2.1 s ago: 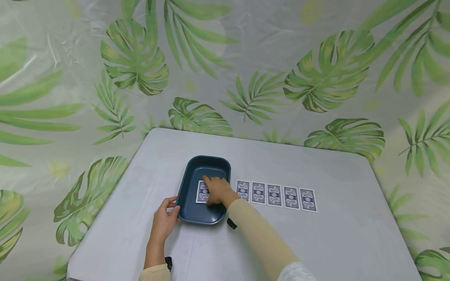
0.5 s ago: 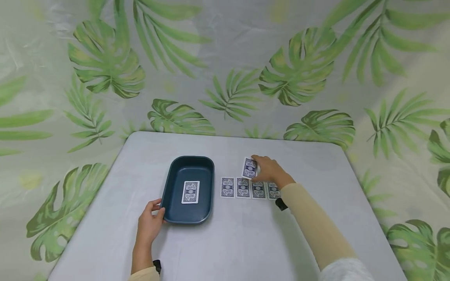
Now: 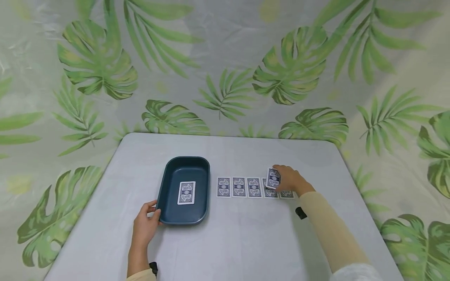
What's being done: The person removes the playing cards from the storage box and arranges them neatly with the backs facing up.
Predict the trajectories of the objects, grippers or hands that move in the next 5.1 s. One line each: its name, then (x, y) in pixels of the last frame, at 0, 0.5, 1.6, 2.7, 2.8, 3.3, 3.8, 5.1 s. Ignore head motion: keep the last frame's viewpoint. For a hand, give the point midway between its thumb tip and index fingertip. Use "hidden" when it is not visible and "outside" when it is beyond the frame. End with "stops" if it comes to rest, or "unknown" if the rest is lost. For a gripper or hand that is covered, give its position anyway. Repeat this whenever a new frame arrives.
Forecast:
blue-backed playing card: (274, 179) (297, 186) (302, 189) stops
right hand: (277, 177) (299, 186) (297, 181) (214, 167) (208, 169) (191, 185) (188, 189) (187, 187)

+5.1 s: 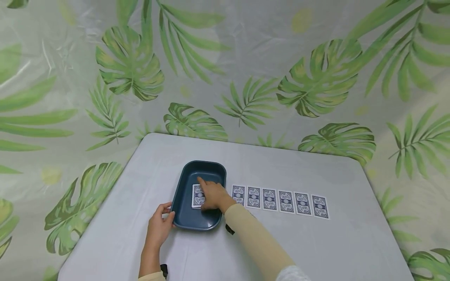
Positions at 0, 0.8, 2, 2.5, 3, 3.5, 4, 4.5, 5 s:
blue-backed playing card: (200, 196) (210, 185) (236, 214) (236, 219) stops
right hand: (203, 192) (215, 184) (241, 213) (240, 217) (241, 218) (236, 194) (214, 188) (206, 192) (204, 194)

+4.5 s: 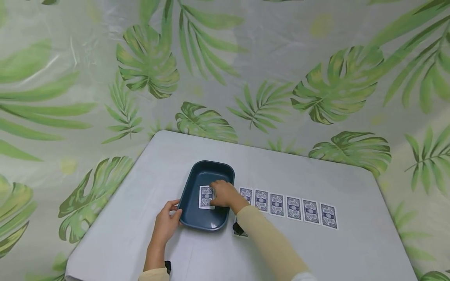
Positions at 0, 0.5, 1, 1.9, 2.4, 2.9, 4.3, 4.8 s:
blue-backed playing card: (206, 197) (207, 196) (207, 197) (218, 187) (233, 191) (247, 200) (261, 225) (261, 223)
right hand: (213, 193) (212, 194) (211, 195) (224, 188) (239, 192) (253, 203) (268, 228) (261, 215)

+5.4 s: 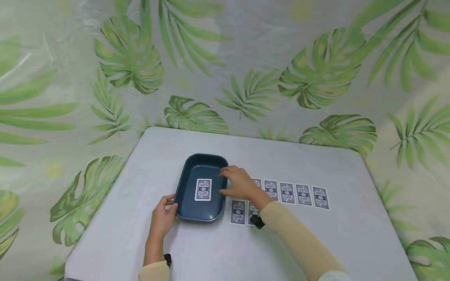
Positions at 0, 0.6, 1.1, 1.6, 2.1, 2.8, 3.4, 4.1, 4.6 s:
blue-backed playing card: (203, 190) (203, 190) (202, 190) (202, 190) (202, 190) (207, 181) (220, 180) (253, 191) (269, 205)
right hand: (222, 183) (209, 188) (208, 189) (207, 188) (206, 187) (212, 180) (226, 179) (258, 191) (273, 205)

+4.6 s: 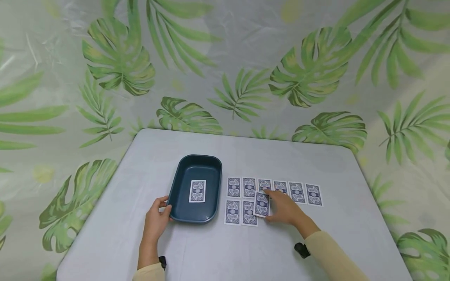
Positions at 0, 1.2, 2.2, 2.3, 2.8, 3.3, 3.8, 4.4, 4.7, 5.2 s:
blue-backed playing card: (262, 204) (266, 213) stops
right hand: (267, 203) (271, 211) (237, 183) (231, 182) (211, 185) (203, 187) (199, 189) (200, 188) (199, 187) (202, 184)

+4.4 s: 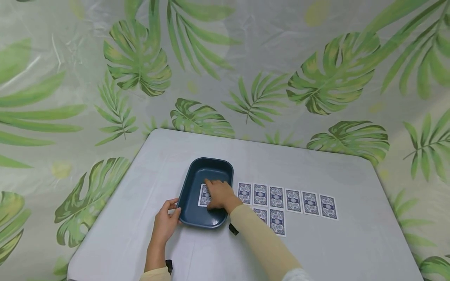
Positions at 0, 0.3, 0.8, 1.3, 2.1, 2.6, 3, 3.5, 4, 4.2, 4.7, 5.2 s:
blue-backed playing card: (207, 195) (206, 194) (211, 191) (223, 184) (260, 200) (281, 211) (292, 219) (296, 225) stops
right hand: (210, 192) (209, 191) (212, 188) (225, 183) (262, 198) (284, 210) (295, 217) (300, 222) (301, 224) (301, 224) (288, 205) (251, 182)

